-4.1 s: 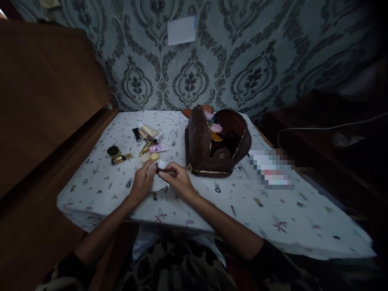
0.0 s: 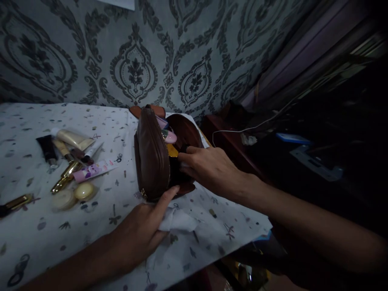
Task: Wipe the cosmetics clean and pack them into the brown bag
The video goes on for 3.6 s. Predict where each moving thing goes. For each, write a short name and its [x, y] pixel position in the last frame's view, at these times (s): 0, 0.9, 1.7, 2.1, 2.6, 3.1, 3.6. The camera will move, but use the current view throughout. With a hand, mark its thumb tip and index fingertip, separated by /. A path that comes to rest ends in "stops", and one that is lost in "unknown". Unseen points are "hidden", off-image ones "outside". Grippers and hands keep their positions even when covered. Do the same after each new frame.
dark red bottle with white cap: [178, 167] [183, 169] hidden hidden [188, 166] stops
white wipe: [176, 221] [171, 221] [196, 172] [197, 172] [188, 186] [190, 190] [198, 172]
left hand: [163, 227]/[179, 185] [156, 222]/[179, 187] [187, 166]/[187, 163] [188, 167]/[186, 161] [171, 178]/[171, 184] [171, 192]/[169, 195] [176, 163]/[198, 167]
right hand: [185, 165]/[184, 164] [194, 171]/[189, 169] [183, 192]/[186, 177] [181, 191]/[189, 172] [185, 191]/[192, 172] [184, 192]/[189, 172] [186, 191]/[193, 172]

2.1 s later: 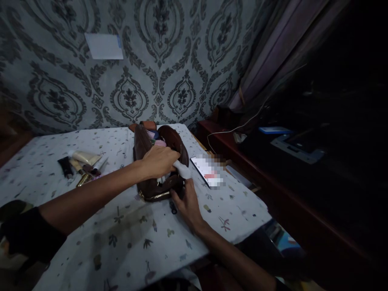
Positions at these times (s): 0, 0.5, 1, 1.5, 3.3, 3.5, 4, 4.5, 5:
white wipe: [182, 170] [173, 181] [177, 185] [172, 165] [121, 217] [123, 214] [115, 213] [31, 199] [19, 199]
left hand: [173, 166]/[172, 162] [157, 175]/[160, 181] [161, 188]/[160, 191] [154, 160]/[174, 162] [119, 211]/[123, 205] [125, 208]/[129, 205] [109, 203]/[118, 196] [8, 199]/[18, 182] [13, 200]/[16, 187]
right hand: [173, 189]/[178, 172] [175, 188]/[180, 171] [174, 189]/[177, 171] [176, 187]/[181, 171] [180, 195]/[177, 175] [180, 192]/[179, 174] [134, 218]/[122, 213] [99, 211]/[99, 202] [103, 213]/[100, 205]

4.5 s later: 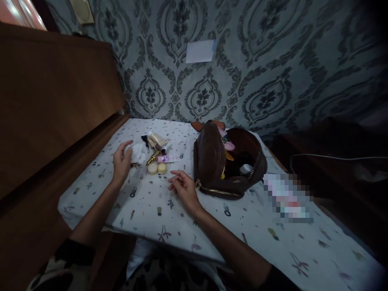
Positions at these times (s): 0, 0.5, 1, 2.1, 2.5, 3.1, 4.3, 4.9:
white wipe: [137, 153] [132, 151] [127, 148] [176, 170] [172, 170] [166, 171] stops
small jar with dark green lid: hidden hidden hidden [183, 170] [180, 169] [175, 173] stops
left hand: [131, 148]/[133, 141] [128, 150]/[128, 144] [131, 148]/[129, 141] [183, 171]/[183, 163] [181, 177]/[183, 172] [172, 163]/[170, 171] [170, 162]/[170, 167] [173, 164]/[174, 172]
right hand: [171, 178]/[170, 172] [171, 181]/[169, 175] [170, 181]/[168, 175] [176, 175]/[183, 169] [182, 174]/[176, 175] [180, 172]/[179, 174] [175, 180]/[174, 174] [173, 184]/[177, 170]

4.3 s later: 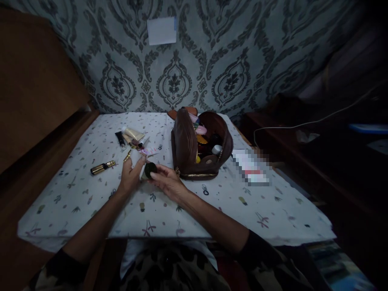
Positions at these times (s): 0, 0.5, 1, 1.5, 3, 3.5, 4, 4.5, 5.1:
white wipe: [139, 166] [142, 168] [153, 180] [156, 176] hidden [156, 174] [143, 168] [130, 161] [134, 166]
small jar with dark green lid: [149, 170] [153, 169] [178, 157] [212, 144] [211, 145] hidden hidden hidden hidden
left hand: [145, 156]/[147, 162] [148, 158]/[151, 166] [156, 164]/[155, 181] [162, 165]/[157, 181] unknown
right hand: [150, 174]/[151, 168] [148, 178]/[153, 163] [173, 167]/[180, 146] [210, 151]/[208, 137] [225, 177]/[218, 169] [201, 167]/[200, 160] [200, 162]/[196, 158] [152, 176]/[148, 173] [150, 175]/[145, 168]

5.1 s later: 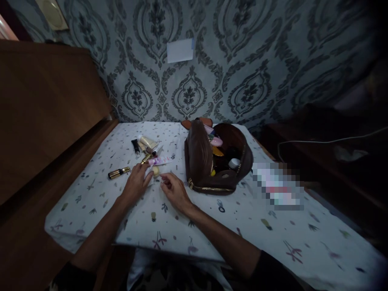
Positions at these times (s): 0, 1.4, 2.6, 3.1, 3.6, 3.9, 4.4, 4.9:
white wipe: [147, 174] [157, 172] [162, 180] [182, 188] [207, 187] [219, 187] [220, 189] [219, 194]
small cream jar with yellow lid: hidden [167, 173] [171, 183] [186, 183] [230, 188] [260, 157] [227, 163] [222, 166]
left hand: [152, 172]/[152, 166] [163, 165]/[165, 162] [164, 167]/[168, 166] [193, 188]/[199, 172] unknown
right hand: [163, 184]/[158, 177] [165, 180]/[165, 173] [172, 191]/[171, 178] [192, 177]/[179, 184] [233, 195]/[226, 183] [256, 168]/[260, 148] [227, 165]/[229, 163] [223, 168]/[228, 171]

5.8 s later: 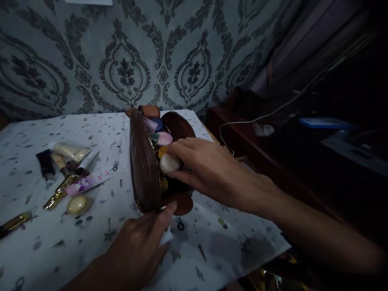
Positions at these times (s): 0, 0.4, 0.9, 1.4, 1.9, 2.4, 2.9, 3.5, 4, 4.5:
white wipe: [166, 237] [168, 238] [163, 239] [88, 245] outside outside [54, 289] [52, 254] [83, 261] [79, 270]
small cream jar with yellow lid: [170, 163] [160, 158] [159, 158] [156, 159] stops
gold and black cosmetic tube: [12, 225] [12, 225] [12, 225] [12, 225] [12, 225] [24, 217] [82, 257] [79, 237] [89, 208] [100, 226]
left hand: [165, 230]/[179, 198] [170, 230]/[182, 196] [159, 232]/[176, 198] [90, 238]/[103, 213] outside [0, 229]/[8, 216] [47, 244]/[71, 258] [56, 217]/[69, 204] [91, 223]/[100, 206] [85, 239]/[98, 242]
right hand: [173, 168]/[171, 163] [162, 164]/[157, 159] [163, 166]/[157, 157] [133, 246]/[122, 246] [62, 273]/[61, 272] [63, 271]/[70, 264] outside/[61, 269] outside/[77, 257] [76, 257]/[91, 227] [86, 256]/[77, 235]

